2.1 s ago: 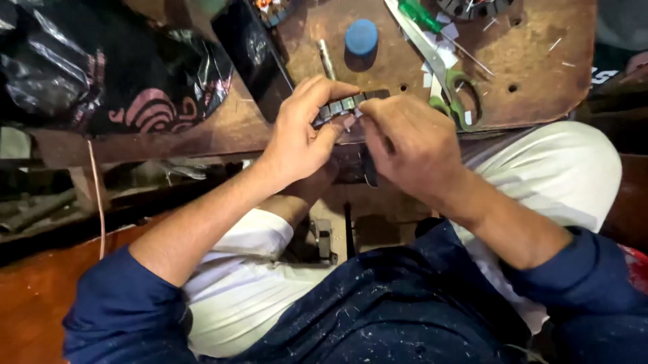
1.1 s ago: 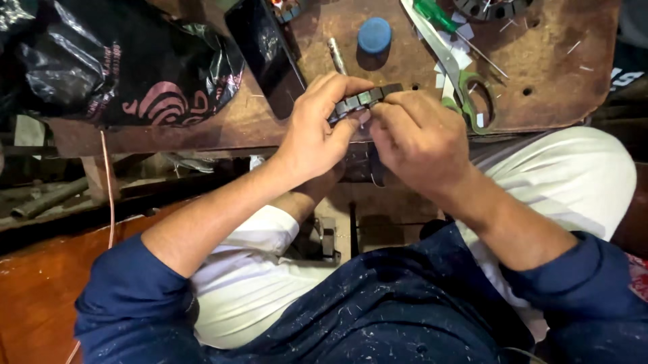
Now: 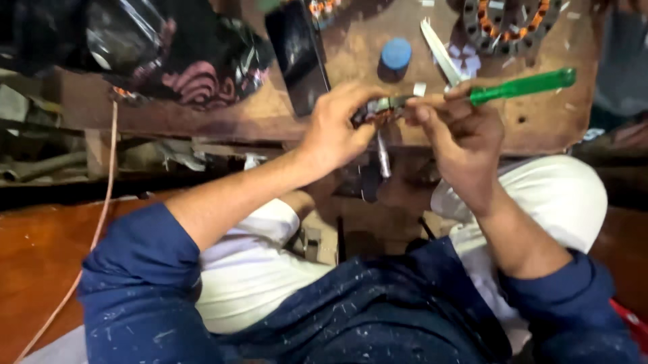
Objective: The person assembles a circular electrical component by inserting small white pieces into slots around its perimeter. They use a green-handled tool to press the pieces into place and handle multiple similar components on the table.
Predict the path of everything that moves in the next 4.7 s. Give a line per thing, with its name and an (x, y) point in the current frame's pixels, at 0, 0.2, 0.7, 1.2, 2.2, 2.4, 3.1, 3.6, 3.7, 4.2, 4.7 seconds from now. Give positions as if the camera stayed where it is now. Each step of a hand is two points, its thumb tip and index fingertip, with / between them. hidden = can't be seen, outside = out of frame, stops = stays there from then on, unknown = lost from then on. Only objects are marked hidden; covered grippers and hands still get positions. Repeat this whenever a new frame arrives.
round copper-wound stator with metal shaft: (385, 107) (379, 116) (384, 117) (391, 118) (373, 119) (379, 117) (377, 123) (384, 120) (384, 120) (383, 119) (384, 150)
green-handled screwdriver: (486, 93) (477, 100) (464, 107) (458, 135) (454, 62) (462, 61) hidden hidden hidden hidden hidden
small white insulation paper piece: (419, 89) (419, 89) (419, 89) (419, 89) (419, 89) (414, 96) (388, 134) (393, 125) (393, 126) hidden hidden
left hand: (370, 122)/(383, 96) (372, 125)/(385, 99) (370, 129)/(388, 105) (371, 130)/(390, 103) (365, 127)/(371, 102) (371, 128)/(377, 105) (373, 135)/(377, 116) (373, 134)/(375, 114) (372, 136)/(377, 112) (379, 131)/(381, 114) (379, 168)/(388, 140)
right hand: (424, 112)/(443, 93) (415, 116)/(439, 103) (411, 113)/(432, 103) (408, 125)/(427, 117) (432, 96)/(436, 89) (419, 97)/(416, 89) (403, 134)/(395, 131) (405, 132)/(399, 129) (405, 131)/(399, 129) (402, 131)/(396, 126) (405, 158)/(406, 130)

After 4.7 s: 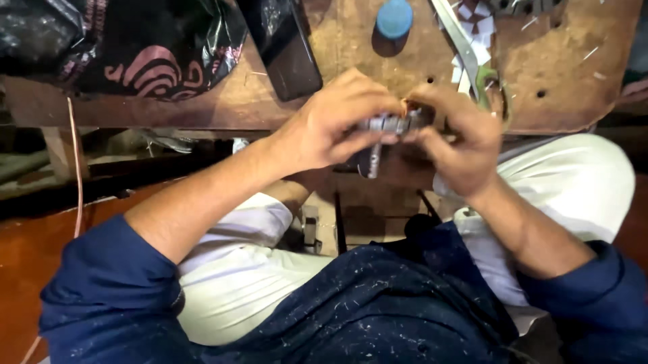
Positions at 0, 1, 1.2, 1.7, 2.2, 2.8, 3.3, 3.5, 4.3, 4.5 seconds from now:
round copper-wound stator with metal shaft: (395, 122) (402, 95) (405, 93) (399, 84) (413, 67) (402, 60) (404, 62) (406, 64) (410, 54) (411, 48)
green-handled screwdriver: hidden hidden hidden hidden (540, 118) (464, 104) (484, 77) (464, 108) (455, 111) (470, 99)
left hand: (390, 146)/(401, 111) (397, 114)/(409, 78) (396, 109)/(411, 69) (425, 121)/(429, 21) (404, 68)/(403, 37) (400, 64)/(382, 36) (404, 62)/(385, 32) (406, 62)/(385, 40) (407, 60)/(393, 29) (408, 57)/(392, 20)
right hand: (418, 129)/(421, 95) (426, 107)/(449, 74) (425, 93)/(440, 67) (501, 44)/(509, 35) (470, 97)/(483, 86) (422, 76)/(429, 68) (429, 62)/(435, 55) (431, 82)/(433, 82) (422, 85)/(423, 83) (430, 68)/(436, 69)

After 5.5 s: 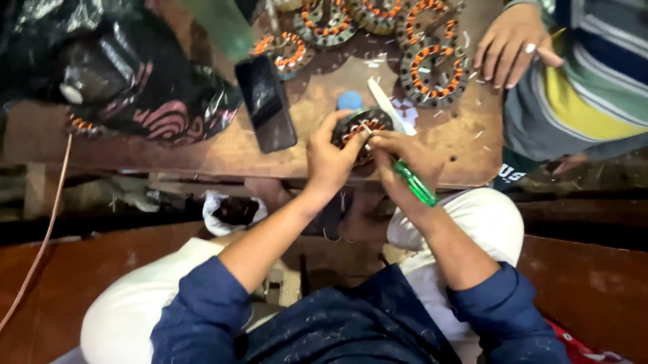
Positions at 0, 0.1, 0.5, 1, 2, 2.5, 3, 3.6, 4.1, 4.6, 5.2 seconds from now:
round copper-wound stator with metal shaft: (362, 133) (366, 134) (358, 136) (368, 134) (365, 123) (368, 127) (364, 131) (367, 126) (364, 155) (365, 149) (361, 146)
green-handled screwdriver: (399, 166) (406, 164) (400, 153) (409, 169) (409, 152) (421, 146) (404, 153) (424, 150) (457, 145) (437, 172) (452, 165)
left hand: (363, 134)/(354, 117) (365, 134)/(360, 116) (360, 134)/(353, 112) (366, 137)/(354, 119) (361, 131)/(351, 106) (365, 126)/(355, 103) (362, 127)/(349, 106) (364, 130)/(351, 111) (354, 162)/(363, 141) (360, 159)/(363, 139) (357, 154)/(354, 133)
right hand: (379, 146)/(380, 142) (382, 146)/(382, 140) (381, 134)/(383, 127) (381, 145)/(379, 143) (382, 134)/(385, 130) (390, 122)/(389, 120) (376, 132)/(378, 125) (389, 132)/(394, 129) (415, 157)/(412, 147) (388, 155)/(393, 157) (406, 153)/(411, 150)

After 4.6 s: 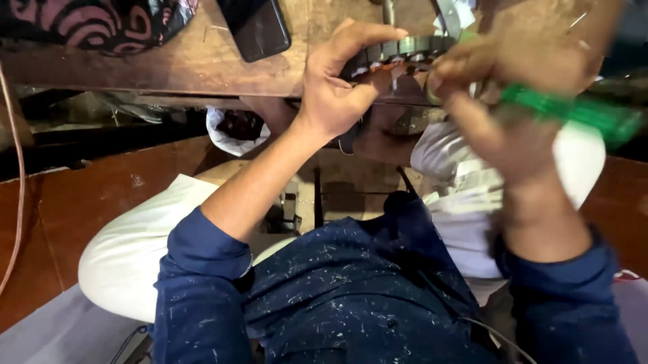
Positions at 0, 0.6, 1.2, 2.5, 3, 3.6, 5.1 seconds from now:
round copper-wound stator with metal shaft: (399, 57) (392, 51) (376, 42) (409, 8) (398, 18) (402, 19) (400, 11)
green-handled screwdriver: (518, 96) (547, 84) (470, 58) (436, 88) (460, 67) (456, 89) (423, 91)
left hand: (391, 72)/(396, 39) (386, 63)/(383, 29) (382, 23)/(363, 18) (399, 11)/outside (395, 25)/outside (402, 24)/outside (391, 20)/outside
right hand: (437, 68)/(445, 71) (467, 62)/(477, 57) (414, 29)/(418, 34) (419, 35)/(407, 24) (418, 39)/(423, 33) (414, 39)/(426, 36) (395, 39)/(394, 30)

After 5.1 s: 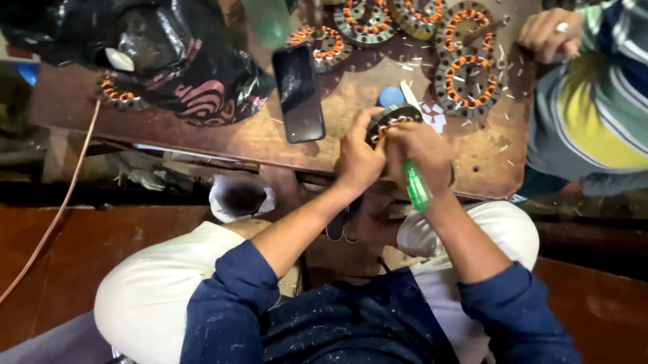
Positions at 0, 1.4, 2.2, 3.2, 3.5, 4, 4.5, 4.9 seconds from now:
round copper-wound stator with metal shaft: (393, 126) (389, 134) (389, 135) (388, 132) (401, 154) (394, 156) (376, 134) (375, 133)
green-handled screwdriver: (410, 172) (427, 165) (445, 161) (467, 111) (461, 130) stops
left hand: (387, 131)/(381, 110) (386, 135)/(380, 115) (392, 131)/(380, 112) (389, 133)/(378, 110) (403, 173)/(419, 164) (391, 190)/(368, 126) (381, 170)/(337, 113) (386, 175)/(339, 114)
right hand: (392, 140)/(393, 135) (398, 137)/(400, 135) (404, 136)/(408, 132) (461, 140)/(467, 141) (428, 136)/(427, 114) (400, 141)/(404, 122) (370, 162)/(396, 112) (368, 145)/(402, 114)

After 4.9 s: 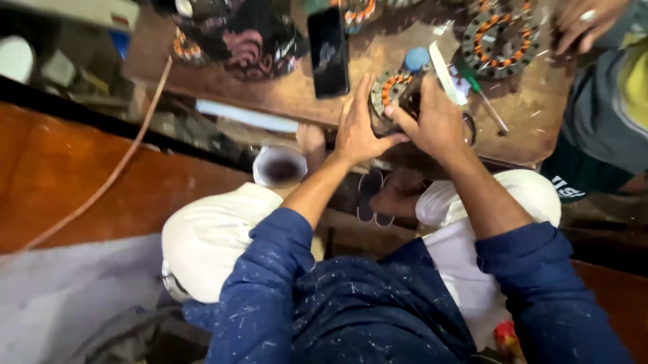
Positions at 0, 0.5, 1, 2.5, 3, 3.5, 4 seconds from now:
round copper-wound stator with metal shaft: (396, 99) (403, 97) (405, 104) (405, 105) (400, 102) (393, 108) (386, 117)
left hand: (404, 141)/(362, 78) (407, 132)/(370, 67) (398, 139)/(376, 79) (401, 139)/(374, 85) (403, 144)/(370, 88) (399, 143)/(365, 89) (395, 148)/(363, 94)
right hand: (388, 111)/(424, 82) (394, 101)/(429, 81) (444, 53)/(454, 56) (388, 112)/(422, 98) (383, 121)/(414, 93) (381, 126)/(404, 89) (374, 134)/(409, 94)

